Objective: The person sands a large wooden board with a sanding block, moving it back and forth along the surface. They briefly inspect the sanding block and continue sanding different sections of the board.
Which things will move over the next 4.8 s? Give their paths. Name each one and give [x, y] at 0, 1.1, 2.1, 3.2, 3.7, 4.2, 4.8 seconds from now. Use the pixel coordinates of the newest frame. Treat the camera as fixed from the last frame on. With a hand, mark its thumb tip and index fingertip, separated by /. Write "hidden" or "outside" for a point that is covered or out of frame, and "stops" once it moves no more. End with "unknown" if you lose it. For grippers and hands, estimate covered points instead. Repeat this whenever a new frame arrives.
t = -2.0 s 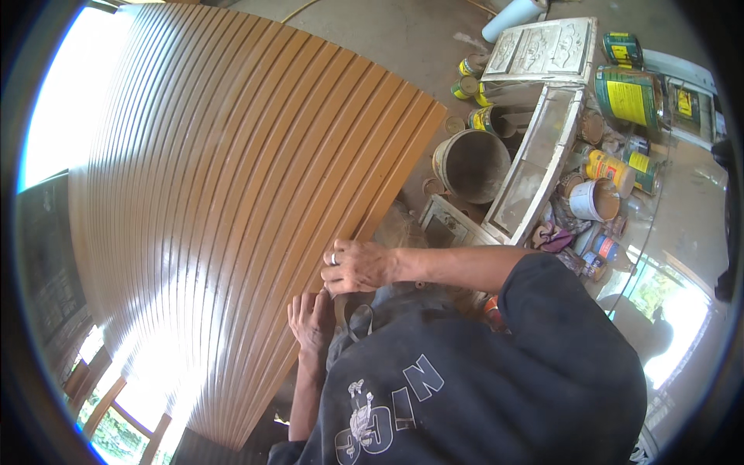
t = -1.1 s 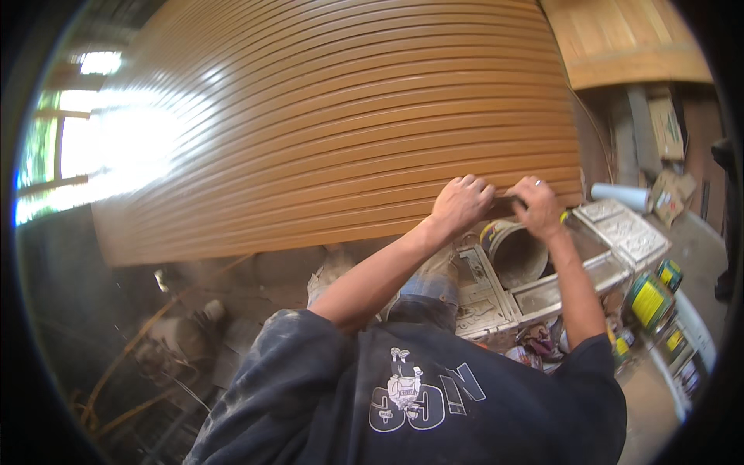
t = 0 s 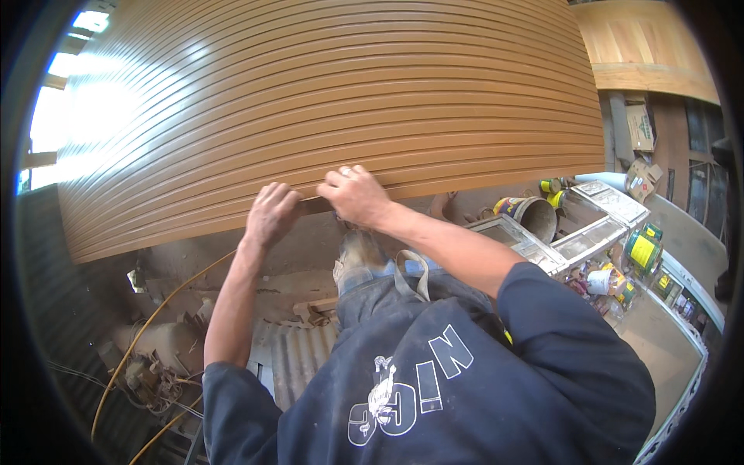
folded gray-brown sandpaper: [313, 203] [593, 139] [318, 212] [526, 167] [313, 230] [196, 256] [134, 262]
left hand: [298, 206]/[296, 203] [582, 142]/[581, 137] [314, 219]/[312, 217] [510, 171]/[511, 163] [292, 231]/[288, 228] [181, 259]/[180, 252] [156, 311]/[147, 303]
right hand: [331, 196]/[328, 192] [601, 142]/[597, 137] [340, 212]/[340, 210] [539, 168]/[531, 164] [330, 225]/[319, 219] [201, 250]/[198, 247] [143, 259]/[136, 255]

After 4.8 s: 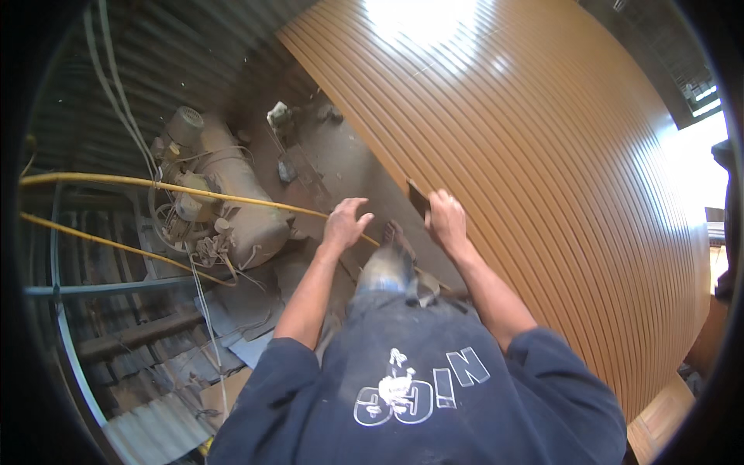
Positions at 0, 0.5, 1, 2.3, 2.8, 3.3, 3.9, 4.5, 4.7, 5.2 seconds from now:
folded gray-brown sandpaper: [420, 201] [494, 106] [408, 212] [541, 299] [513, 294] [509, 299] [503, 311] [498, 314] [500, 311] [499, 308]
left hand: [370, 227]/[363, 210] [480, 182]/[472, 174] [357, 210]/[344, 200] unknown
right hand: [432, 212]/[432, 205] [503, 117]/[503, 117] [416, 221]/[417, 221] [542, 302]/[545, 299] [513, 301]/[514, 289] [507, 308]/[510, 295] [506, 309]/[517, 306] [500, 308]/[509, 311] [498, 304]/[505, 309] [496, 304]/[502, 308]

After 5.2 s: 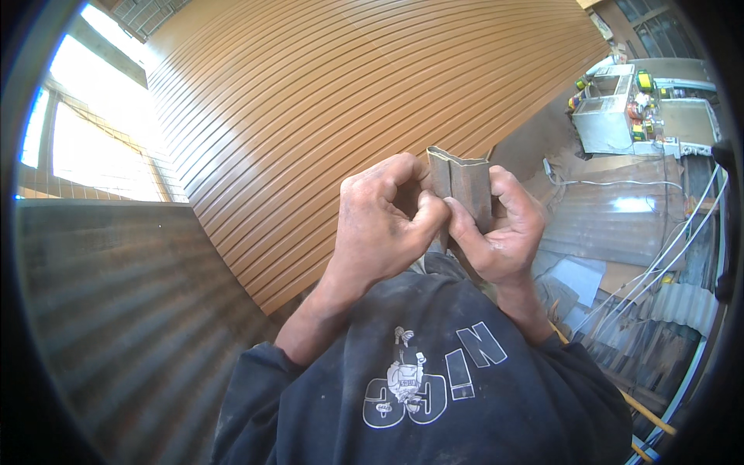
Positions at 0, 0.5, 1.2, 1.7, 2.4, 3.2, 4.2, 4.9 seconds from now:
folded gray-brown sandpaper: [460, 195] [481, 196] [478, 185] [429, 190] [409, 198] [414, 182] [414, 194] [427, 200]
left hand: [430, 194]/[423, 192] [443, 197]/[448, 198] [448, 175]/[446, 187] [425, 174]/[422, 175] [388, 159]/[404, 169] [409, 206]/[399, 168] [417, 222]/[386, 181] [404, 230]/[406, 207]
right hand: [449, 203]/[463, 190] [477, 198]/[480, 173] [479, 191]/[471, 162] [430, 196]/[429, 177] [424, 196]/[421, 172] [426, 211]/[411, 188] [420, 214]/[421, 155] [430, 220]/[425, 182]

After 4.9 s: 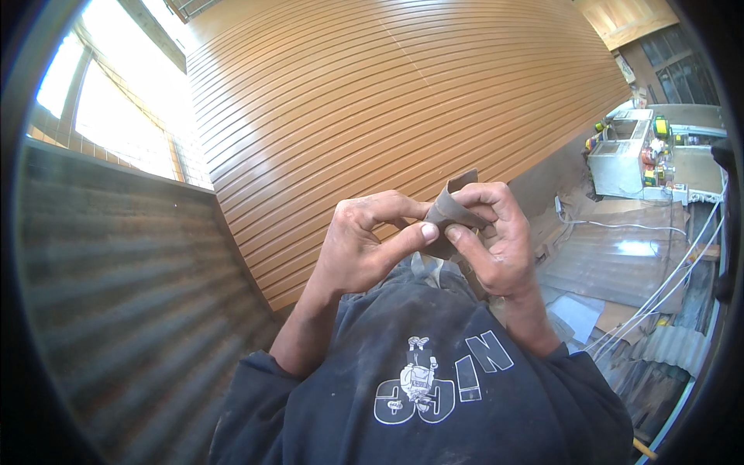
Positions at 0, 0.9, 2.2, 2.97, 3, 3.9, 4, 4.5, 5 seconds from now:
folded gray-brown sandpaper: [453, 212] [447, 215] [458, 202] [445, 195] [442, 190] [452, 194] [449, 189] [442, 171] [444, 180]
left hand: [432, 235]/[434, 216] [419, 214]/[419, 210] [442, 227]/[433, 196] [424, 220]/[420, 199] [424, 219]/[419, 197] [435, 236]/[421, 218] [429, 234]/[418, 217] [424, 207]/[416, 197] [423, 202]/[410, 192]
right hand: [453, 230]/[454, 196] [459, 232]/[451, 200] [462, 225]/[458, 180] [458, 218]/[465, 184] [458, 217]/[466, 182] [448, 237]/[457, 211] [449, 235]/[458, 210] [445, 209]/[451, 180] [463, 195]/[464, 167]

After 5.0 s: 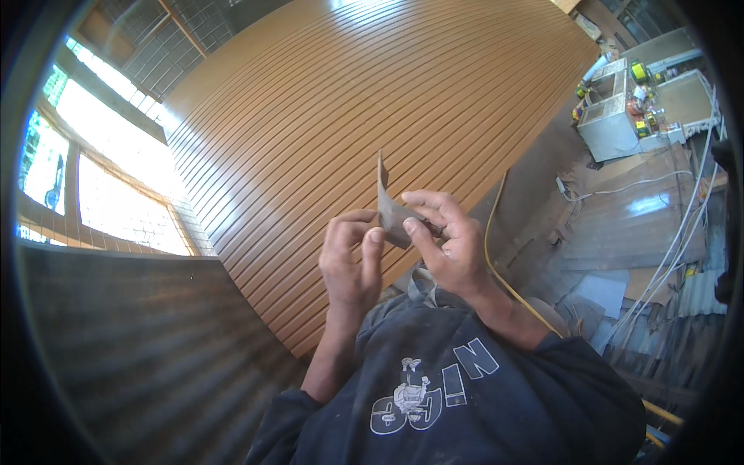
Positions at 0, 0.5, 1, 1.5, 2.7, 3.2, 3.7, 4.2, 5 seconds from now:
folded gray-brown sandpaper: [395, 212] [396, 215] [426, 203] [505, 129] [405, 220] [393, 223] [387, 232] [366, 226] [392, 238]
left hand: [384, 234]/[371, 228] [390, 237]/[372, 208] [384, 265]/[379, 262] [327, 289]/[297, 279] [405, 221]/[412, 228] [372, 240]/[362, 234] [369, 246]/[367, 234] [369, 237]/[366, 235] [369, 246]/[356, 217]
right hand: [412, 222]/[408, 196] [424, 226]/[405, 197] [421, 221]/[422, 170] [488, 135]/[503, 113] [408, 206]/[408, 188] [412, 215]/[400, 213] [406, 221]/[388, 221] [389, 246]/[376, 206] [401, 237]/[392, 223]

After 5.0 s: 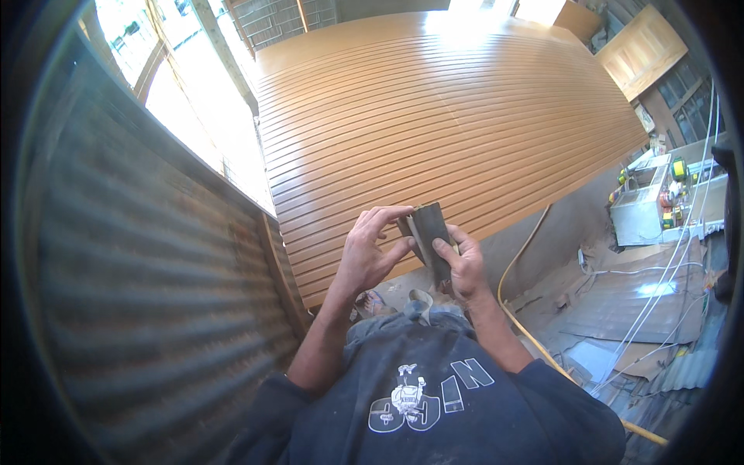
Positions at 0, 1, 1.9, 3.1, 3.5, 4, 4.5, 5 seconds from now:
folded gray-brown sandpaper: [428, 238] [420, 260] [415, 257] [393, 224] [430, 207] [530, 189] [465, 218] [405, 238]
left hand: [407, 237]/[405, 208] [396, 274]/[398, 257] [402, 258]/[403, 251] [378, 208]/[373, 189] [420, 200]/[401, 180] [363, 271]/[340, 245] [336, 289]/[312, 268] [312, 291]/[306, 284]
right hand: [435, 242]/[430, 228] [429, 255]/[425, 236] [426, 248]/[422, 233] [399, 232]/[392, 198] [437, 203]/[416, 184] [513, 184]/[527, 165] [432, 218]/[444, 193] [397, 223]/[386, 223]

